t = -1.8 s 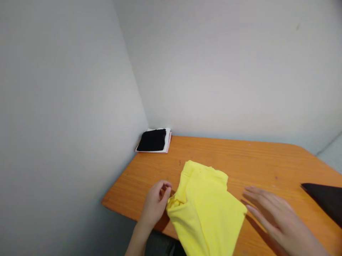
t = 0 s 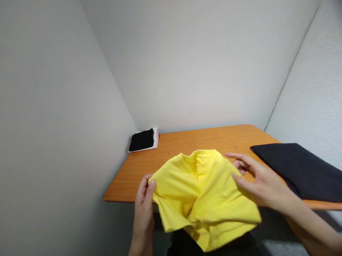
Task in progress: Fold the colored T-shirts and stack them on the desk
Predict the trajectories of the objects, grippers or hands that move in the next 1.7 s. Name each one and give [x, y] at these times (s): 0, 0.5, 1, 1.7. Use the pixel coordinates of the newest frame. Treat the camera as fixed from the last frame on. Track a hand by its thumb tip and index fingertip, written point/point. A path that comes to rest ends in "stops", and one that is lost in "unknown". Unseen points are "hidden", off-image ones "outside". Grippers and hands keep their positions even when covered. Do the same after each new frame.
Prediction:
yellow T-shirt: [203, 198] [203, 189] [203, 185] [203, 171]

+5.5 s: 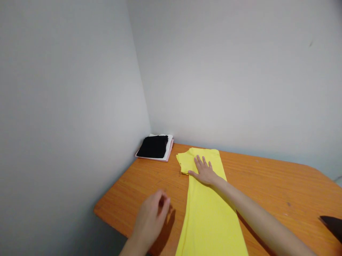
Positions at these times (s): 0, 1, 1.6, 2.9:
yellow T-shirt: [208, 203] [209, 192] [215, 214] [215, 238]
left hand: [169, 200]/[168, 205] [202, 152]/[199, 152] [206, 166]/[207, 160] [190, 198]/[201, 192]
right hand: [190, 172]/[195, 159] [186, 183]/[190, 171] outside [208, 193]/[204, 177]

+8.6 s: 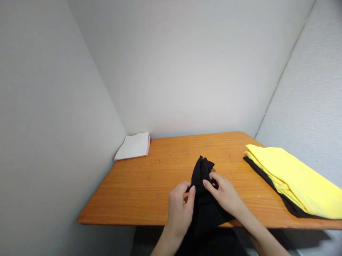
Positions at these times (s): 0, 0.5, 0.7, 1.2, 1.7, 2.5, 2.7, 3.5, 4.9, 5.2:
black T-shirt with heart print: [206, 199] [207, 210] [232, 240] [207, 191] [199, 178] [200, 189] [202, 189] [177, 193] [181, 187] [181, 186]
left hand: [193, 188]/[196, 193] [138, 189]/[137, 193] [113, 200]/[115, 201] [145, 144]/[144, 140] [182, 192]/[178, 175] unknown
right hand: [204, 180]/[211, 187] [289, 182]/[280, 178] unknown

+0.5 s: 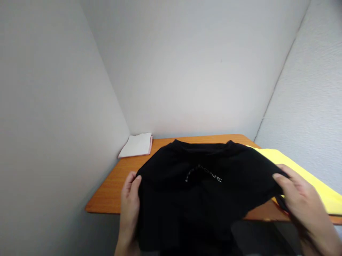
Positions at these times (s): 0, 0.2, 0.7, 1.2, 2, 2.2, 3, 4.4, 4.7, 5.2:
black T-shirt with heart print: [200, 196] [220, 217] [203, 184] [197, 175] [199, 187] [200, 186] [177, 188] [180, 183] [180, 182] [179, 179]
left hand: [142, 176]/[141, 180] [123, 182]/[124, 184] [149, 141]/[148, 138] [181, 187]/[178, 171] unknown

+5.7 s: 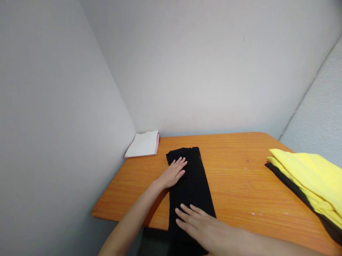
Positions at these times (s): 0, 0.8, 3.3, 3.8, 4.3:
black T-shirt with heart print: [191, 196] [196, 207] hidden hidden outside
white T-shirt: [143, 144] [143, 144] [142, 146] [140, 136] [198, 190]
left hand: [184, 173]/[188, 165] [171, 229]/[186, 216] [156, 151]/[153, 151] [139, 129]/[139, 130] [188, 230]/[195, 214]
right hand: outside/[178, 222] outside/[218, 246] unknown

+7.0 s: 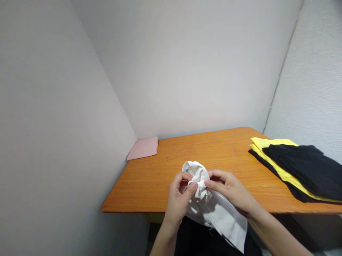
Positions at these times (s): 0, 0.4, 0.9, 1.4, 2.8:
white T-shirt: [211, 206] [211, 212] [231, 213] [213, 179] [200, 176]
left hand: [197, 183]/[194, 185] [149, 171]/[149, 179] [42, 184]/[48, 183] [134, 131]/[132, 132] [162, 148]/[160, 146]
right hand: [205, 184]/[204, 185] [247, 156]/[248, 159] unknown

